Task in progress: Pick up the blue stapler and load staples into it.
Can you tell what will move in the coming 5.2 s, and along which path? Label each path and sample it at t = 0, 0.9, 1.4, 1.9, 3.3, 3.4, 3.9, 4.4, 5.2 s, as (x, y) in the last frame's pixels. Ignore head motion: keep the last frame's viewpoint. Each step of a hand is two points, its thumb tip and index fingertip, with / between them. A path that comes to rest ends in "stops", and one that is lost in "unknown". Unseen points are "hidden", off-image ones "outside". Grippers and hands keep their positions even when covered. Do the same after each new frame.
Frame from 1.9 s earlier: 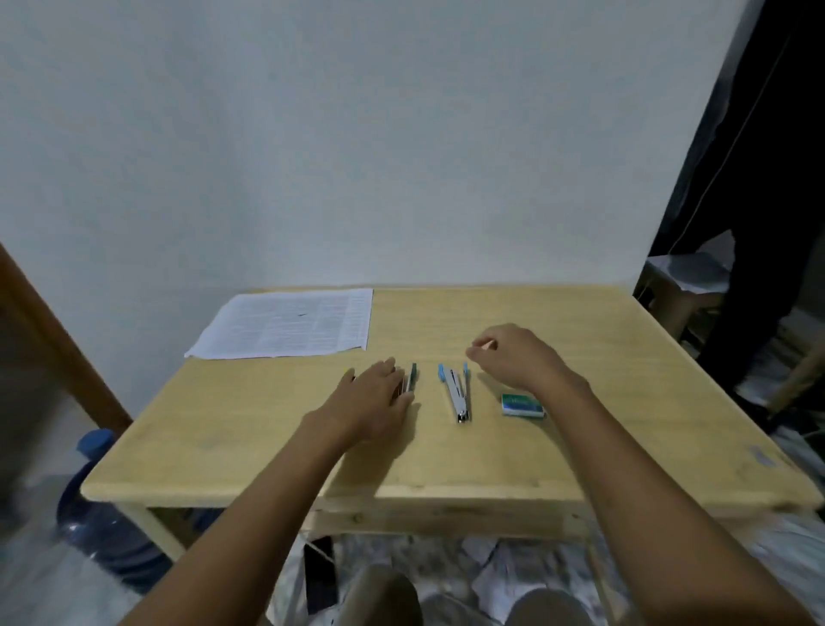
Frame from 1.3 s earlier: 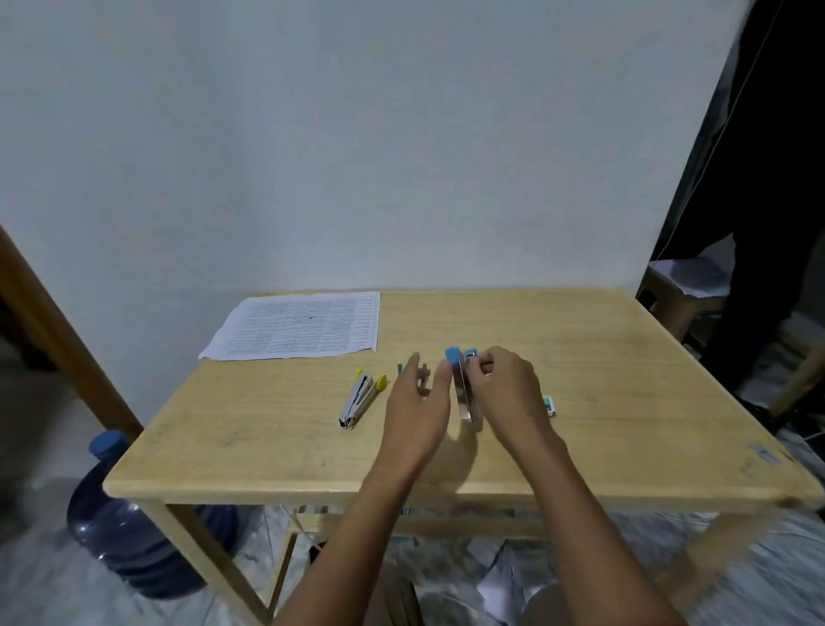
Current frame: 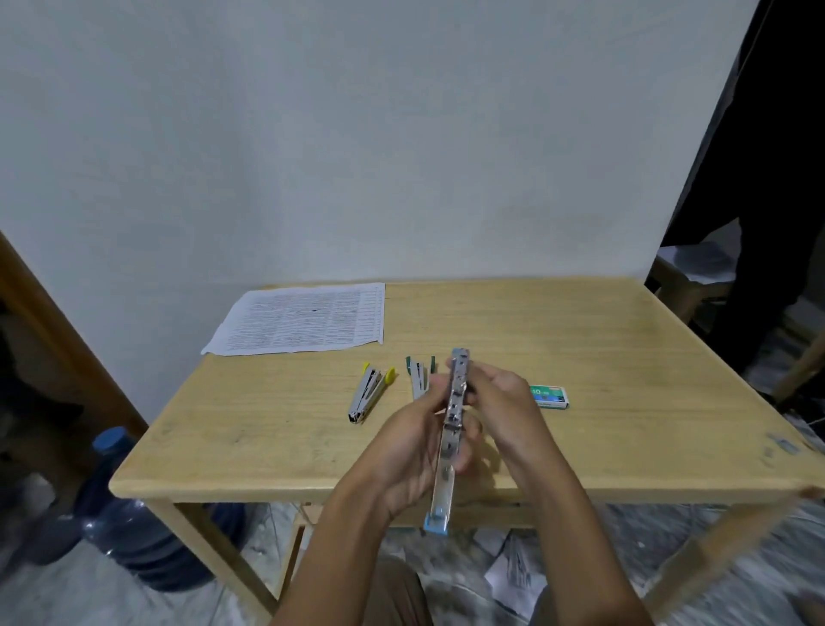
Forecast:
blue stapler: (451, 432) (419, 431) (415, 425) (417, 427) (412, 371) (413, 374) (428, 404) (448, 405) (408, 436)
left hand: (450, 376)/(480, 402) (418, 367)/(441, 392) (413, 361)/(432, 386) (422, 357)/(443, 385) (416, 368)/(426, 395) (416, 376)/(423, 407) (431, 398)/(430, 429) (449, 401)/(433, 418) (539, 406)/(519, 382)
right hand: (460, 361)/(438, 373) (439, 395)/(435, 395) (429, 382)/(423, 356) (425, 359)/(419, 336) (447, 394)/(447, 374) (476, 379)/(476, 360) (476, 378)/(448, 358) (547, 384)/(558, 382) (547, 390)/(557, 377)

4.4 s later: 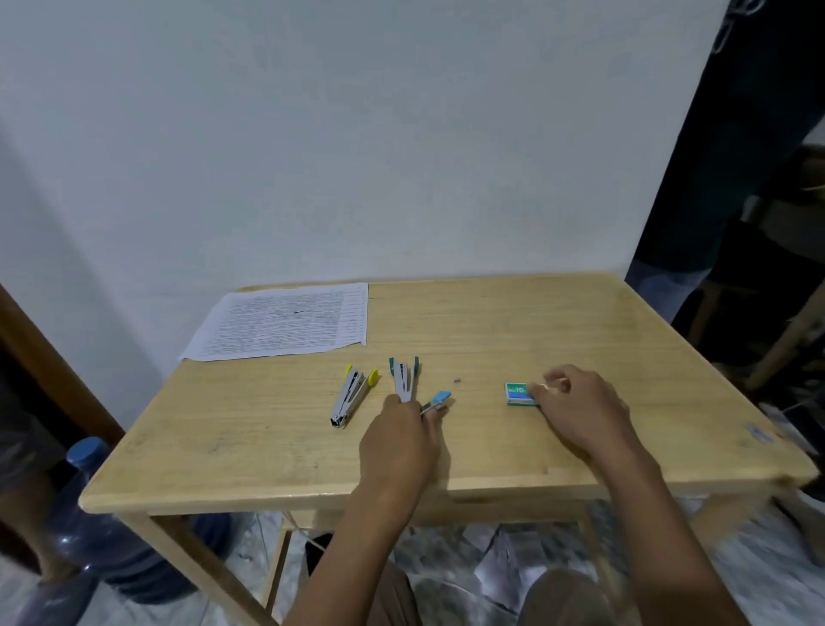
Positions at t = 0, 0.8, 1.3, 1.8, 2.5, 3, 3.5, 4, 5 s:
blue stapler: (433, 405) (393, 438) (393, 438) (393, 438) (393, 438) (393, 438) (429, 397) (413, 404) (410, 431)
green and blue staple box: (522, 394) (532, 398) (526, 404) (531, 403) (510, 403) (524, 404) (506, 397) stops
strip of staples: hidden hidden hidden hidden hidden (524, 379) (519, 378) (472, 387) (418, 386)
left hand: (435, 402)/(419, 419) (524, 404)/(504, 381) (509, 406)/(504, 400) (504, 406)/(501, 401) (506, 406)/(498, 402) (505, 406)/(496, 407) (426, 384)/(409, 369) (410, 413)/(401, 406) (415, 384)/(441, 390)
right hand: (531, 382)/(543, 379) (532, 388)/(542, 375) (521, 406)/(523, 388) (543, 409)/(538, 388) (496, 400)/(499, 404) (529, 364)/(519, 375) (520, 371)/(515, 358) (473, 385)/(472, 378) (421, 387)/(417, 378)

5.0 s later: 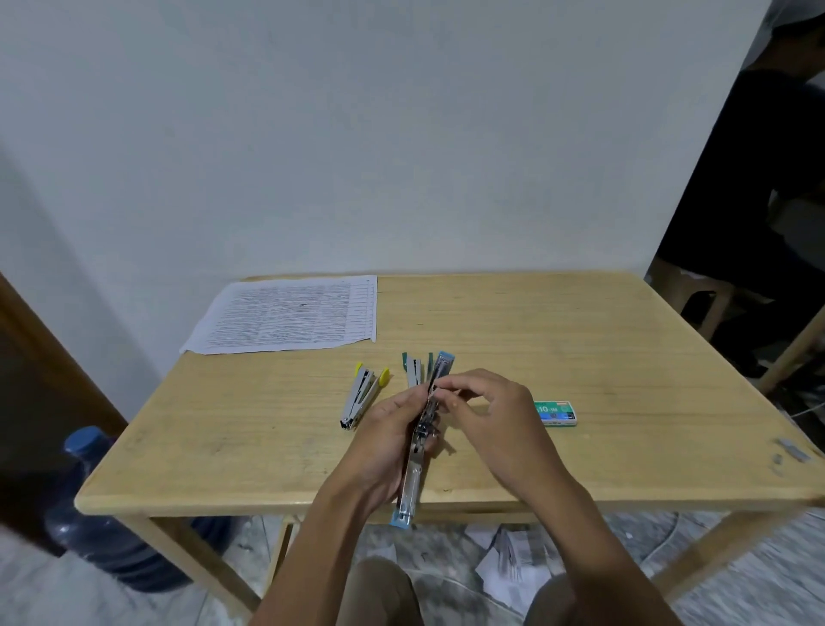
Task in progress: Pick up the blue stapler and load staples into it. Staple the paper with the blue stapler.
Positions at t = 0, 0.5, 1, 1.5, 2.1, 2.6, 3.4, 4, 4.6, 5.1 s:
blue stapler: (423, 436) (417, 437) (416, 438) (417, 438) (417, 438) (414, 436) (415, 437) (413, 433) (431, 399) (427, 403)
left hand: (430, 388)/(456, 395) (427, 390)/(450, 397) (428, 394)/(455, 398) (429, 393)/(452, 397) (430, 390)/(454, 399) (424, 387)/(446, 396) (424, 388)/(443, 397) (417, 386)/(432, 382) (428, 396)/(448, 382) (436, 397)/(452, 393)
right hand: (437, 392)/(432, 382) (428, 396)/(422, 386) (428, 394)/(431, 393) (444, 416)/(430, 398) (420, 432)/(422, 409) (434, 398)/(429, 393) (435, 399)/(430, 397) (393, 536)/(391, 467) (445, 372)/(446, 354) (438, 353)/(424, 371)

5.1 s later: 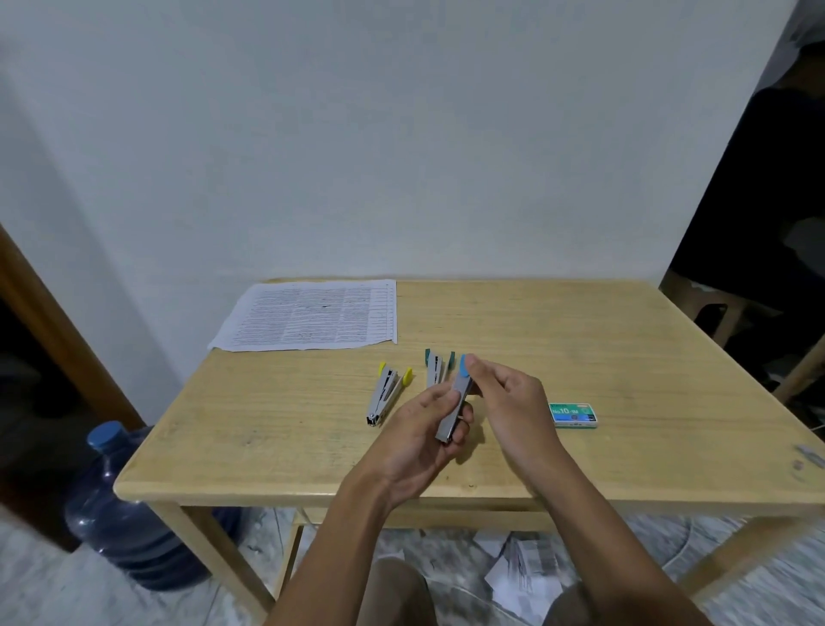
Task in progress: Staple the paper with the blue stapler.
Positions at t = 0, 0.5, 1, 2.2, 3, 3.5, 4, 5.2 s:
blue stapler: (454, 400) (445, 370) (413, 330) (456, 353) (472, 368) (495, 333) (474, 335) (506, 359)
printed paper sheet: (313, 315) (313, 315) (318, 313) (346, 313) (352, 314) (354, 304) (393, 328) (425, 317)
left hand: (463, 394)/(477, 391) (347, 320)/(354, 332) (273, 328)/(218, 355) (334, 315)/(298, 320) (347, 333)/(310, 331) (332, 296)/(321, 284) (360, 290)/(351, 302) (377, 350)/(401, 356)
right hand: (466, 352)/(452, 368) (444, 320)/(446, 352) (411, 285)/(408, 310) (456, 314)/(451, 326) (471, 325)/(460, 334) (455, 307)/(459, 329) (435, 311)/(434, 304) (471, 330)/(468, 342)

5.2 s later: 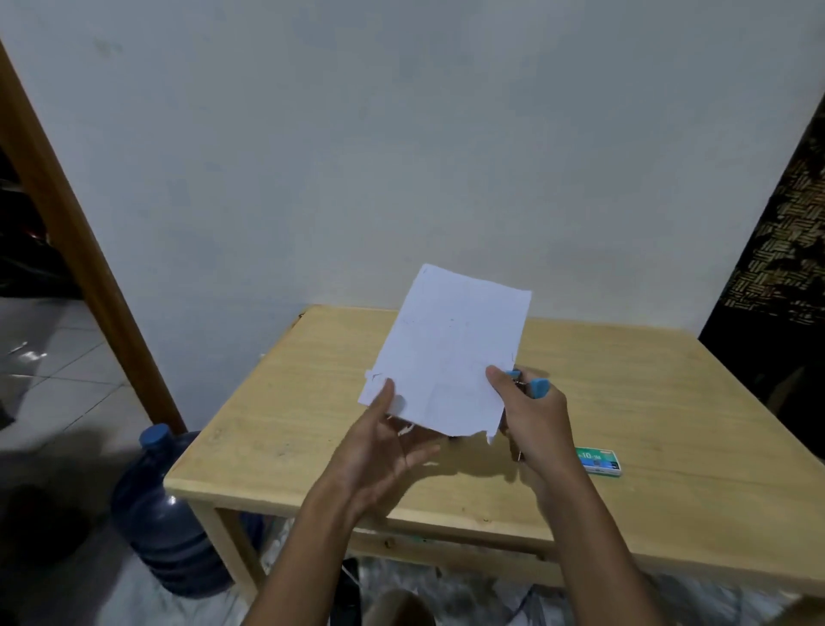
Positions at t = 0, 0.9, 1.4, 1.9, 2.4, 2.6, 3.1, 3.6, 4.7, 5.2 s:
blue stapler: (526, 398) (473, 466) (470, 461) (479, 459) (482, 455) (486, 448) (500, 368) (502, 404) (474, 343) (478, 336)
printed paper sheet: (450, 351) (419, 389) (418, 390) (427, 395) (431, 395) (425, 394) (429, 364) (352, 338) (337, 335) (337, 335)
left hand: (404, 378)/(426, 386) (419, 377)/(425, 385) (421, 382)/(416, 375) (433, 389)/(429, 382) (435, 389)/(432, 376) (427, 386)/(427, 381) (387, 379)/(388, 377) (327, 356)/(279, 340) (349, 364)/(330, 358) (349, 362)/(339, 364)
right hand: (493, 367)/(490, 378) (457, 413)/(446, 430) (458, 412)/(441, 414) (464, 402)/(446, 405) (463, 399)/(448, 403) (472, 394)/(456, 420) (460, 356)/(458, 342) (481, 378)/(471, 379) (452, 359)/(485, 334) (477, 350)/(479, 354)

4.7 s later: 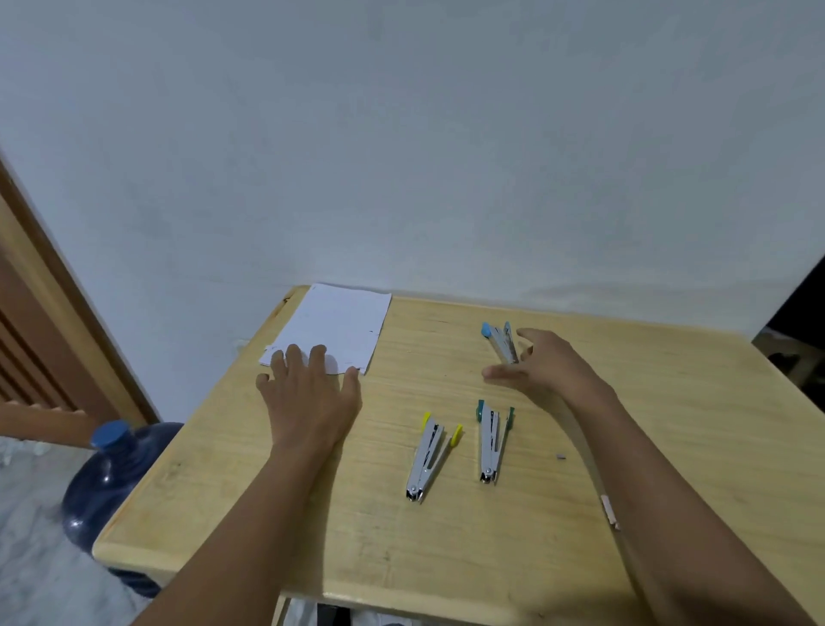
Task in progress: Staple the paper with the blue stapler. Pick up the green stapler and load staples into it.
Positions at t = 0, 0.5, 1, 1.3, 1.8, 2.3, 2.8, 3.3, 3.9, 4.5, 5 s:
blue stapler: (501, 345) (505, 334) (510, 331) stops
green stapler: (491, 441) (491, 441) (491, 441) (491, 441) (505, 452) (557, 455) (581, 495) (550, 543) (538, 544) (508, 511) (549, 484)
left hand: (349, 370)/(324, 360) (350, 368)/(336, 368) (349, 369)/(335, 369) (349, 370)/(332, 363) (435, 382)/(438, 383) (572, 441)/(578, 443) (572, 523)/(566, 516) (572, 471)/(588, 559) (559, 470)/(591, 485) (517, 438)/(532, 469) (550, 478)/(528, 496)
right hand: (479, 368)/(516, 335) (506, 355)/(507, 359) (506, 345)/(520, 339) (499, 411)/(509, 418) (511, 424)/(511, 432) (566, 427)/(562, 398) (630, 433)/(608, 433) (585, 451)/(573, 422) (570, 478)/(568, 479) (551, 537)/(544, 526) (531, 494)/(515, 475)

